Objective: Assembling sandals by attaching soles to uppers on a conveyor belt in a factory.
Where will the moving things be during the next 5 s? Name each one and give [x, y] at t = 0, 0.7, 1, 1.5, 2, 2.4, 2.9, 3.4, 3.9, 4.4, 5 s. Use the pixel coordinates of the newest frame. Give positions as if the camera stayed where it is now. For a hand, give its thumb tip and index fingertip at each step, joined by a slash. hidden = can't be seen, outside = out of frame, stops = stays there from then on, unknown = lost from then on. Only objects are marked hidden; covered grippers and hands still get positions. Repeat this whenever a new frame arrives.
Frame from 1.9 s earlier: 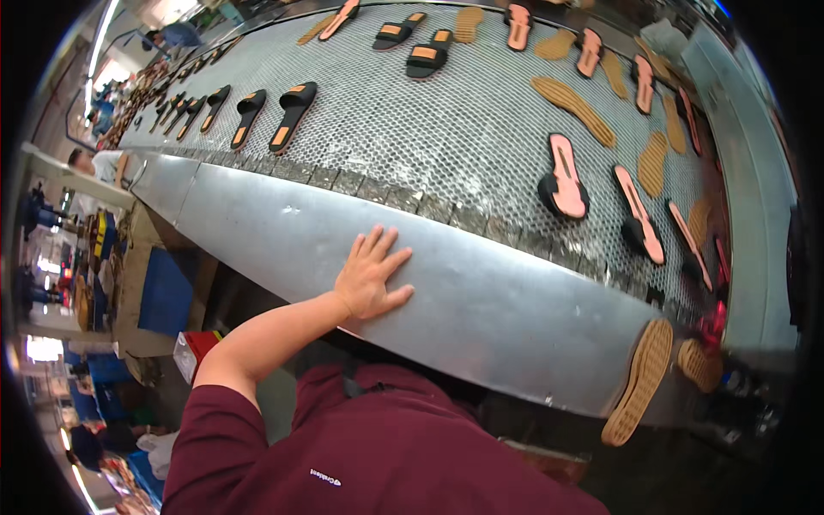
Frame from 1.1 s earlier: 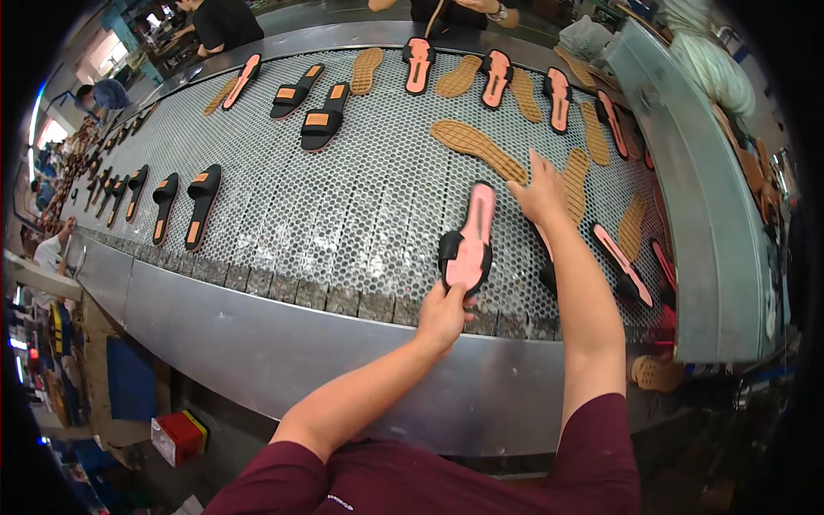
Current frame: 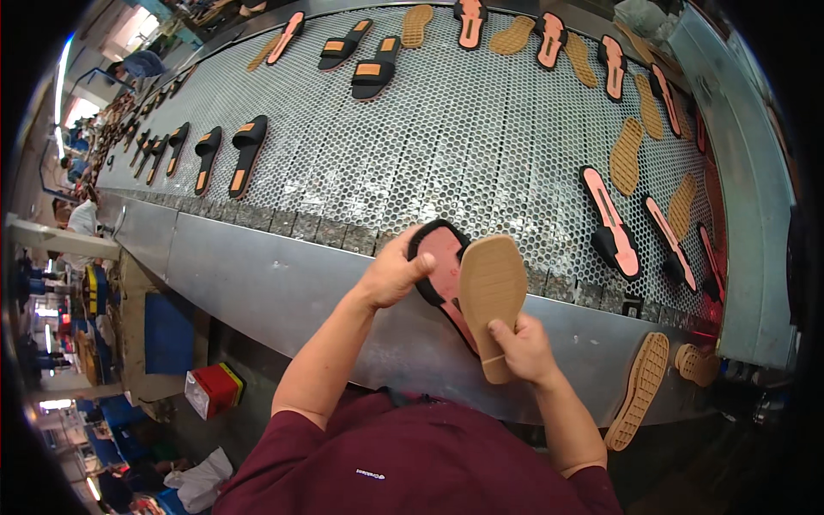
black sandal upper with pink underside: [442, 277] [466, 244] [474, 248] [483, 260] [472, 290] [458, 290] [459, 292] [463, 294] [468, 293] [470, 302] [390, 167]
tan rubber sole: [492, 304] [472, 307] [478, 310] [479, 319] [464, 329] [453, 323] [475, 328] [482, 329] [492, 330] [499, 339] [397, 179]
left hand: [434, 255]/[439, 230] [467, 276]/[466, 247] [473, 277]/[471, 254] [470, 286]/[469, 263] [445, 285]/[442, 277] [507, 373]/[528, 338] [511, 361]/[530, 317] [511, 363]/[531, 315] [516, 363]/[540, 319] [528, 365]/[549, 323] [422, 227]/[376, 201]
right hand: [492, 321]/[485, 312] [478, 329]/[472, 321] [483, 330]/[475, 321] [482, 335]/[475, 330] [503, 362]/[501, 351] [509, 350]/[508, 333] [539, 321]/[523, 327] [541, 325]/[526, 331] [553, 327]/[534, 330] [545, 347]/[534, 345] [622, 263]/[611, 260]

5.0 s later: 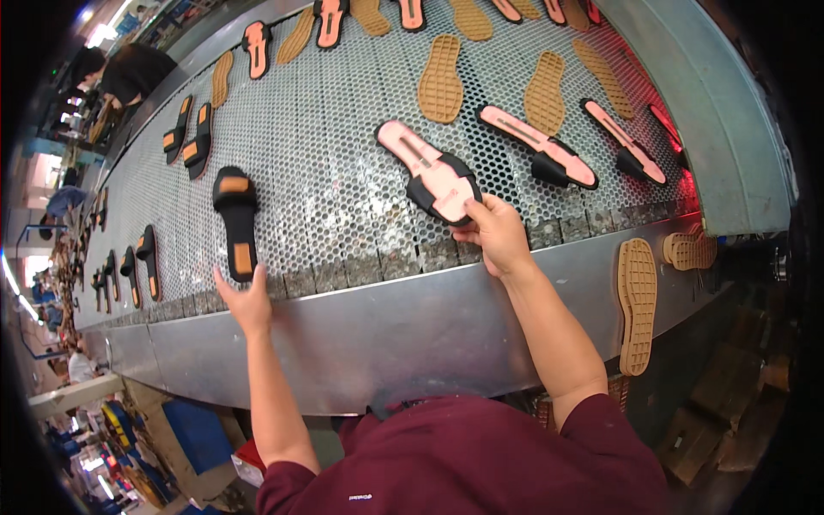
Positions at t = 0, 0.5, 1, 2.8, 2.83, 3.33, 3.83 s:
black sandal upper with pink underside: [237, 221] [177, 258] stops
tan rubber sole: [239, 232] [186, 260] stops
black sandal upper with pink underside: [429, 174] [396, 293] [339, 312] [393, 268] [394, 267] [420, 288] [434, 284]
tan rubber sole: [440, 79] [440, 79] [375, 151] [411, 320] [413, 319] [420, 328] [454, 315]
left hand: [258, 268]/[216, 266] [413, 266]/[394, 237] [324, 281]/[314, 270] [392, 305]/[384, 274] [393, 304]/[385, 275] [400, 311]/[389, 294] [397, 321]/[384, 309]
right hand: [469, 201]/[459, 203] [420, 207]/[419, 179] [373, 211]/[358, 176] [439, 338]/[435, 337] [440, 338]/[436, 336] [448, 343]/[448, 339] [516, 298]/[523, 282]

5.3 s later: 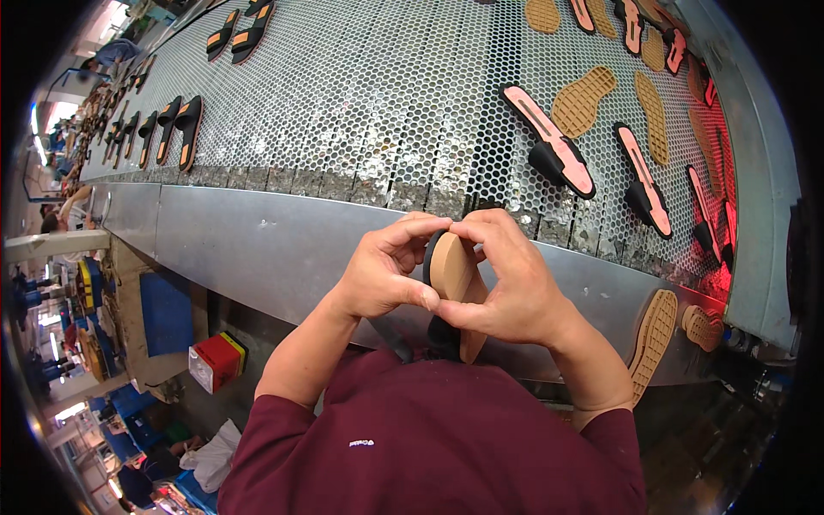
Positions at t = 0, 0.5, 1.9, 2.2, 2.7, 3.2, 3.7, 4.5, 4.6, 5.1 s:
black sandal upper with pink underside: [433, 277] [427, 251] [287, 107] stops
tan rubber sole: [456, 281] [468, 283] [317, 115] [317, 115] [317, 115] [317, 115] [317, 115] hidden hidden hidden
black sandal upper with pink underside: [547, 140] [547, 140] [461, 227] [421, 243] [454, 240] [459, 216] [508, 215] [528, 249] [529, 252] [508, 239]
tan rubber sole: [582, 102] [582, 102] [584, 96] [519, 139] [542, 162] [504, 271] [507, 274] [515, 292] [517, 293] [526, 278]
left hand: [434, 310]/[451, 221] [459, 272]/[458, 228] [492, 186]/[472, 176] [421, 190]/[414, 184] [430, 186]/[439, 181] [482, 244]/[470, 189] [504, 247]/[496, 210] [523, 264]/[517, 235] [526, 271]/[518, 246] [486, 252]/[471, 235]
right hand: [442, 302]/[455, 227] [443, 310]/[468, 221] [559, 127]/[579, 99] [493, 173]/[494, 128] [565, 197]/[548, 179] [517, 305]/[506, 295] [518, 307]/[512, 305] [526, 315]/[524, 318] [528, 318]/[526, 318] [580, 289]/[581, 281]

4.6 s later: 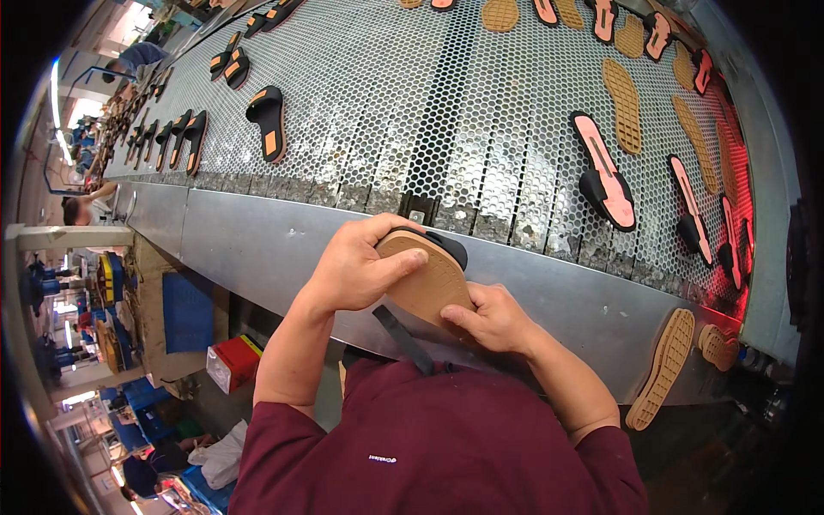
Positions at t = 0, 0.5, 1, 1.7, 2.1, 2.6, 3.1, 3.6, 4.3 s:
black sandal upper with pink underside: [444, 243] [432, 232] [513, 258] [505, 296] [514, 300] [527, 273] [517, 235] [410, 110] [410, 110]
tan rubber sole: [426, 282] [447, 271] [544, 256] [527, 295] [534, 307] [534, 321] [509, 255] [422, 125] [422, 125]
black sandal upper with pink underside: [603, 171] [603, 171] [603, 171] [603, 171] [603, 171] [603, 171] [603, 171] [591, 201] [533, 283]
left hand: [421, 258]/[420, 235] [392, 242]/[386, 227] [489, 335]/[482, 294] [506, 330]/[515, 241] [524, 333]/[529, 257] [525, 307]/[532, 277] [478, 266]/[492, 235] [438, 200]/[425, 169] [540, 236]/[524, 228]
right hand: [445, 309]/[452, 312] [517, 286]/[523, 279] [527, 257]/[541, 175] [525, 323]/[534, 249] [527, 329]/[542, 262] [542, 333]/[535, 319] [625, 247]/[632, 242] [630, 229]/[619, 223] [603, 130]/[627, 124]

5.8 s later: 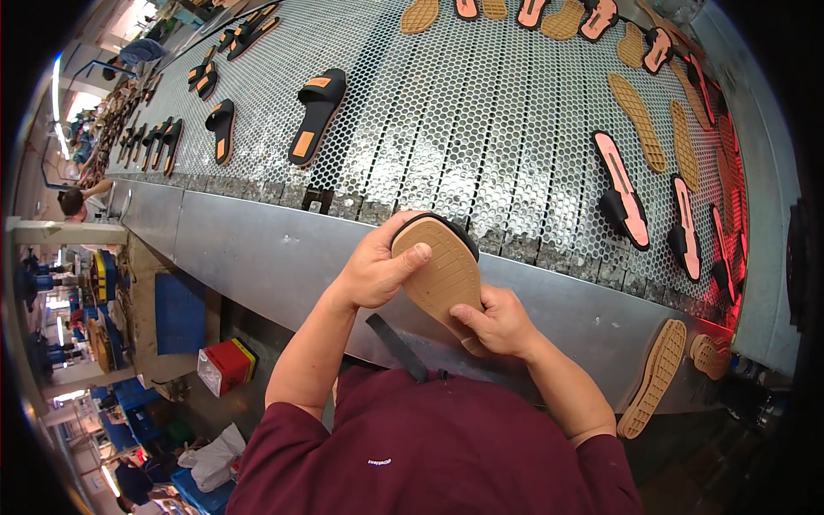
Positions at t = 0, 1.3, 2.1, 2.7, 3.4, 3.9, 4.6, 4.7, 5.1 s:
black sandal upper with pink underside: [448, 225] [452, 286] [468, 309] [470, 318] [506, 290] [481, 200] [388, 125] stops
tan rubber sole: [440, 277] [453, 316] [503, 329] [499, 334] [509, 339] [487, 244] [406, 142] stops
black sandal upper with pink underside: [621, 189] [621, 189] [621, 189] [621, 189] [621, 189] [621, 189] [577, 246] [540, 277] [500, 284]
left hand: [428, 249]/[433, 219] [388, 311]/[381, 297] [466, 334]/[493, 240] [479, 352]/[501, 274] [493, 323]/[499, 290] [466, 277]/[470, 260] [572, 263]/[600, 197] [588, 270]/[595, 219] [508, 235]/[505, 225]
right hand: [455, 307]/[453, 300] [533, 273]/[539, 272] [478, 349]/[488, 265] [477, 349]/[502, 287] [518, 331]/[512, 305] [597, 273]/[624, 246] [630, 251]/[615, 226] [612, 244]/[597, 220] [627, 149]/[650, 137]

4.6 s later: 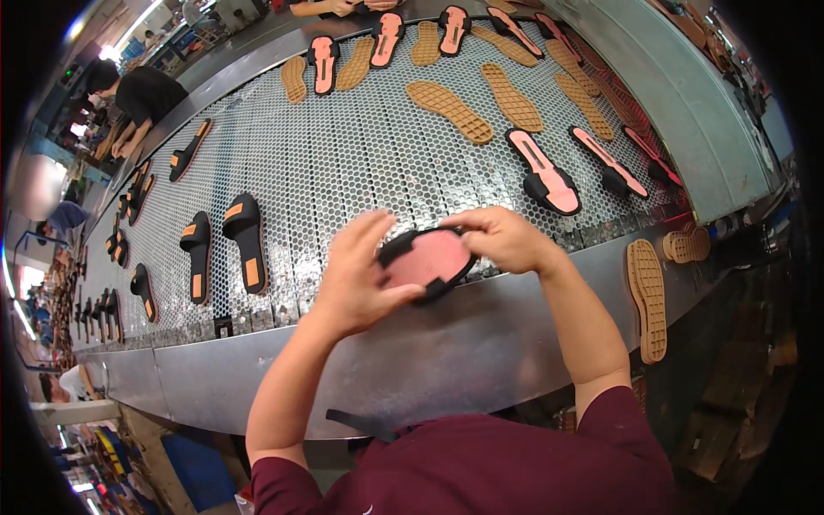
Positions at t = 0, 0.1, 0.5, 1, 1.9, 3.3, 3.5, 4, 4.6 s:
black sandal upper with pink underside: [422, 264] [399, 311] [378, 331] [387, 323] [402, 293] [439, 296] [484, 284] [473, 331] [489, 331]
tan rubber sole: [451, 111] [451, 111] [445, 108] [453, 206] [412, 341] [456, 325] [505, 295] [508, 329] [520, 332]
left hand: [410, 285]/[392, 217] [432, 282]/[417, 233] [353, 290]/[350, 282] [341, 295]/[346, 285] [392, 329]/[380, 296] [402, 344]/[396, 338] [482, 371]/[466, 363] [484, 358]/[471, 287] [509, 350]/[495, 294]
right hand: [467, 240]/[444, 225] [440, 246]/[421, 232] [454, 140]/[474, 113] [469, 244]/[446, 229] [444, 368]/[447, 366] [517, 269]/[516, 263] [517, 246]/[510, 223] [506, 355]/[480, 299] [510, 351]/[498, 300]

